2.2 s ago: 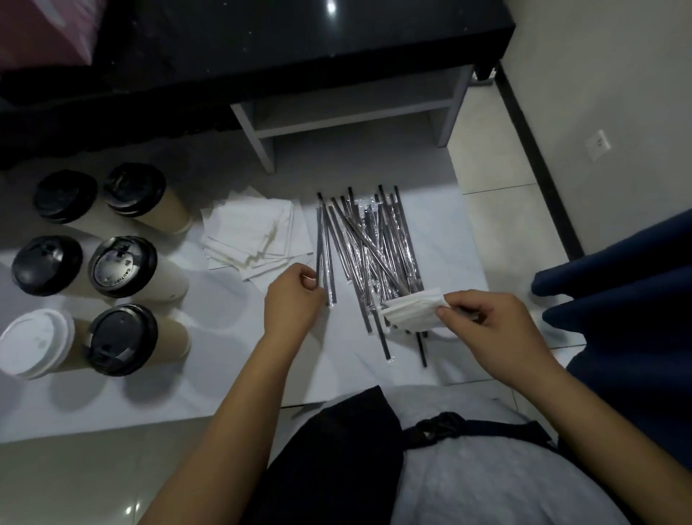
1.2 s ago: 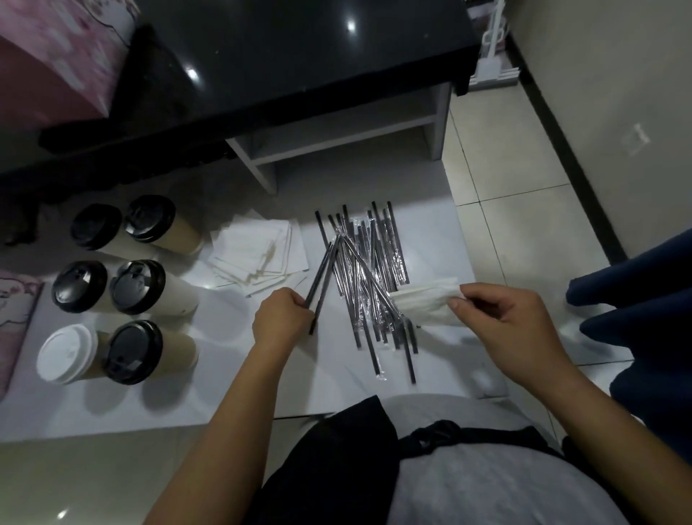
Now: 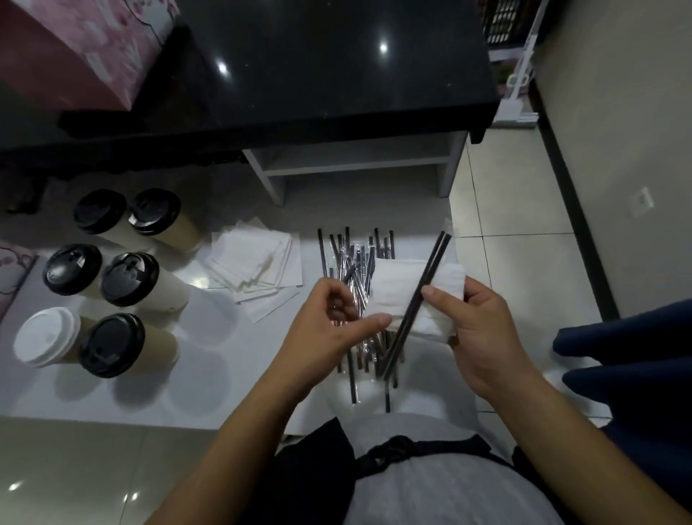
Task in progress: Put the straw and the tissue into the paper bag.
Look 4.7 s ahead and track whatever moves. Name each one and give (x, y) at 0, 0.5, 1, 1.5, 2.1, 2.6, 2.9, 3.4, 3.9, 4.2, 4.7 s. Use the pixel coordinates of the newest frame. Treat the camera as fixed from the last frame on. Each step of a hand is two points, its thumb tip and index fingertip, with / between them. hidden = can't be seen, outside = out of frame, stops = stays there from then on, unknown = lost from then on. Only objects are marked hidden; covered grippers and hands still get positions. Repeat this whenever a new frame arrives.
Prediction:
white tissue: (415, 298) (393, 315) (414, 320) (420, 333) (363, 380) (54, 510) outside outside outside outside outside
pair of wrapped black straws: (416, 303) (388, 326) (404, 315) (410, 334) (355, 395) outside outside outside hidden hidden hidden
pink cat-print bag: (13, 271) (13, 271) (13, 271) (13, 271) (13, 271) (13, 271) (13, 271) (13, 271) (13, 271) outside outside
left hand: (389, 318)/(358, 294) (390, 317)/(384, 288) (399, 341)/(417, 293) (403, 335)/(396, 306) (369, 407)/(364, 380) outside/(72, 488) outside outside unknown
right hand: (422, 292)/(418, 277) (396, 309)/(393, 292) (417, 312)/(402, 303) (421, 322)/(414, 305) (362, 363)/(358, 331) outside/(65, 488) outside outside unknown

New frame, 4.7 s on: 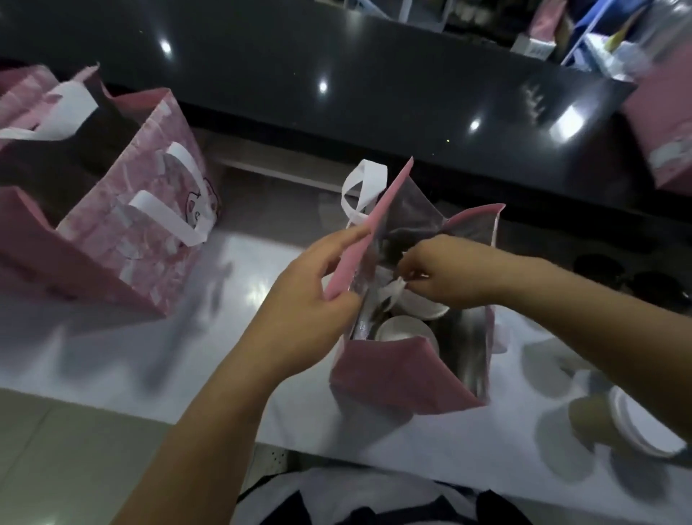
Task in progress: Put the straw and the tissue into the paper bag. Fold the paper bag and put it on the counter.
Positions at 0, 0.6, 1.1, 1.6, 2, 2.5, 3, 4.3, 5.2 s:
white tissue: (391, 290) (361, 303) hidden hidden hidden hidden hidden hidden hidden
pink cat-print bag: (416, 308) (403, 314) (423, 321) (447, 320) (437, 317) (455, 339) (461, 329) (453, 324) (488, 358)
left hand: (346, 293)/(373, 222) (337, 272)/(360, 221) (366, 318)/(352, 260) (421, 432)/(328, 364) (466, 430)/(355, 366) (415, 445)/(363, 377) (381, 365)/(373, 339) (351, 321)/(348, 301) (416, 341)/(395, 340)
right hand: (404, 280)/(391, 283) (367, 305)/(357, 298) (421, 287)/(400, 285) (532, 221)/(478, 241) (479, 230)/(447, 261) (489, 301)/(462, 293) (496, 270)/(477, 262) (474, 238)/(459, 227) (500, 280)/(486, 246)

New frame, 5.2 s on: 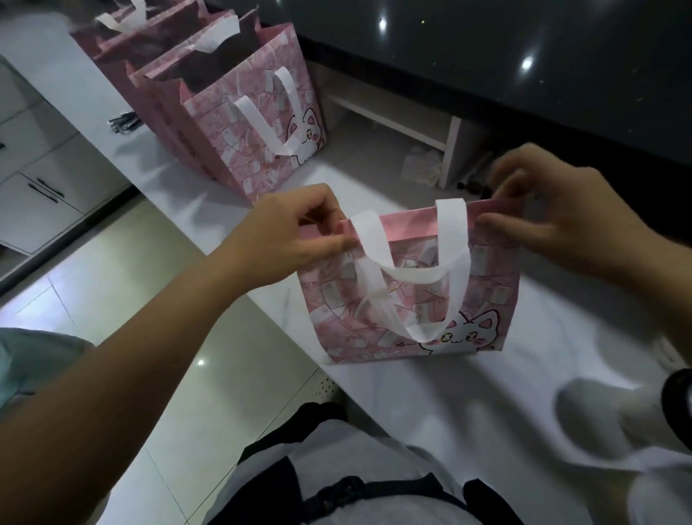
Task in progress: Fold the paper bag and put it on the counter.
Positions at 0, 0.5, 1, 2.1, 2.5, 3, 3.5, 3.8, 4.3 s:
pink cat-print bag: (409, 281) (411, 310) (412, 312) (387, 263) (388, 273) (398, 274) (439, 223) (618, 73) outside
left hand: (353, 244)/(333, 233) (359, 256)/(374, 254) (325, 257)/(343, 253) (343, 201)/(355, 181) (302, 273)/(322, 237) (306, 280)/(323, 232) (301, 230)/(326, 180) (412, 103)/(440, 8) outside
right hand: (482, 224)/(487, 186) (450, 264)/(438, 266) (501, 272)/(483, 270) (363, 314)/(388, 289) (359, 351)/(394, 310) (349, 340)/(386, 317) (363, 286)/(408, 244) (559, 152)/(650, 58) outside

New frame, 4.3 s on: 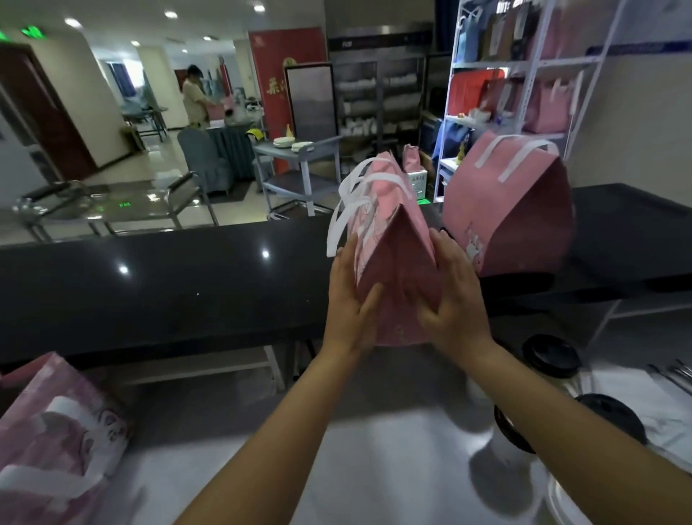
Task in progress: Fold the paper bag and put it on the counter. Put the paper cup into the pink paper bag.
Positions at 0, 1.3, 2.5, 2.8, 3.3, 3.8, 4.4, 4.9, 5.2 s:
pink cat-print bag: (391, 251) (430, 227) stops
pink cat-print bag: (56, 444) (56, 444) outside (32, 486) (298, 490) (408, 468) (388, 470) (398, 471) (392, 476)
white paper cup with black lid: (547, 362) (547, 362) (547, 362) (547, 362) (547, 362) (547, 362) (547, 362) (481, 368) (479, 371)
left hand: (384, 274)/(353, 231) (298, 453)/(243, 393) outside outside (190, 457)/(180, 424) (351, 470)/(336, 416) (373, 473)/(331, 423) (416, 464)/(386, 384) (286, 445)/(295, 369)
right hand: (410, 284)/(433, 234) (336, 413)/(326, 348) outside (62, 455)/(58, 449) (361, 485)/(331, 477) (494, 468)/(472, 451) (487, 399)/(474, 384) (480, 388)/(461, 342) (481, 387)/(464, 346)

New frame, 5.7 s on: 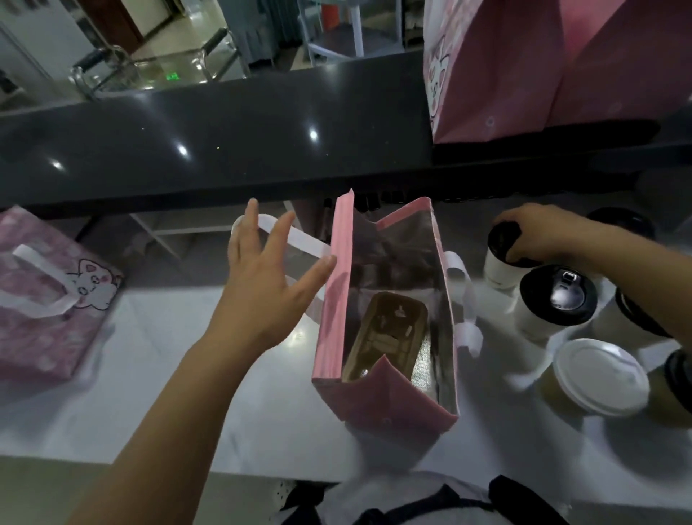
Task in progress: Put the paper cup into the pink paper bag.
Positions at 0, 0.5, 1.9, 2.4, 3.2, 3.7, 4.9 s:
pink cat-print bag: (389, 323) (391, 324) (386, 326) (394, 325) (383, 324) (385, 339) (395, 325)
white paper cup with black lid: (508, 253) (494, 168) (390, 309) (395, 310) (392, 319) stops
white paper cup with black lid: (552, 303) (552, 303) (552, 303) (552, 303) (541, 297) (377, 267) (385, 379)
left hand: (333, 255)/(292, 207) (359, 237)/(325, 231) (327, 295)/(304, 231) (339, 312)/(320, 238) (347, 362)/(348, 305) (361, 422)/(328, 280) (352, 423)/(309, 282)
right hand: (507, 260)/(489, 233) (499, 194)/(477, 131) (391, 311)/(366, 297) (379, 302)/(355, 278) (541, 304)/(516, 272) (422, 285)/(360, 209) (396, 384)/(356, 370)

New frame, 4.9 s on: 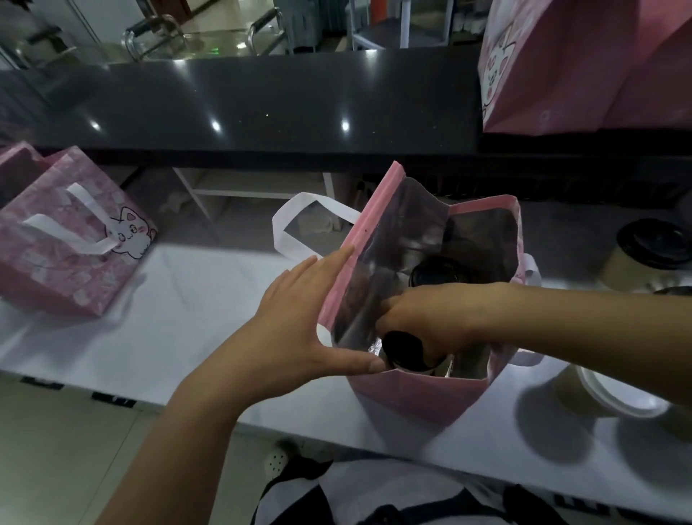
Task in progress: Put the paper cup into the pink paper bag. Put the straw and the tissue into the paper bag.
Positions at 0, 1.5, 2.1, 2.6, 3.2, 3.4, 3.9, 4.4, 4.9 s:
pink cat-print bag: (422, 303) (430, 317) stops
left hand: (385, 370)/(356, 238) outside outside outside outside outside outside outside outside
right hand: (418, 355)/(379, 338) outside outside outside outside outside outside outside outside

